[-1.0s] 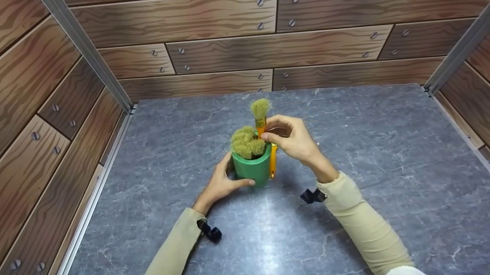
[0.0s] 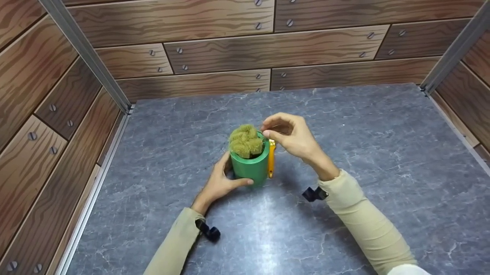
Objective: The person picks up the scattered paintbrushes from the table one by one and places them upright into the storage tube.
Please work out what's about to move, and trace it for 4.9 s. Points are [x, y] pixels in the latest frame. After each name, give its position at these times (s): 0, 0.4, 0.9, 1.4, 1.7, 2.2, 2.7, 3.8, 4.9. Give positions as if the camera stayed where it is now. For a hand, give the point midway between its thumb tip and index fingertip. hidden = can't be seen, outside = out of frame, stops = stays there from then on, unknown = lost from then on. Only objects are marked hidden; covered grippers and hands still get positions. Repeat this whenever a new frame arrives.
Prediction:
orange-handled paintbrush: [272, 154] [272, 154] [272, 154] [272, 154] [272, 153] [273, 152] [274, 152] [278, 137] [284, 111]
right hand: [270, 134] [274, 135] [275, 141] [277, 157] [280, 158] [279, 159] [280, 159] [284, 146] [288, 126]

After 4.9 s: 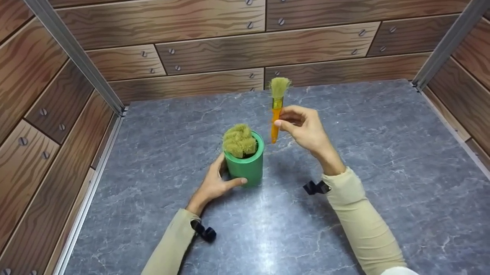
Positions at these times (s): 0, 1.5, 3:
orange-handled paintbrush: [277, 110] [257, 123] hidden
right hand: [282, 124] [263, 133] [262, 136]

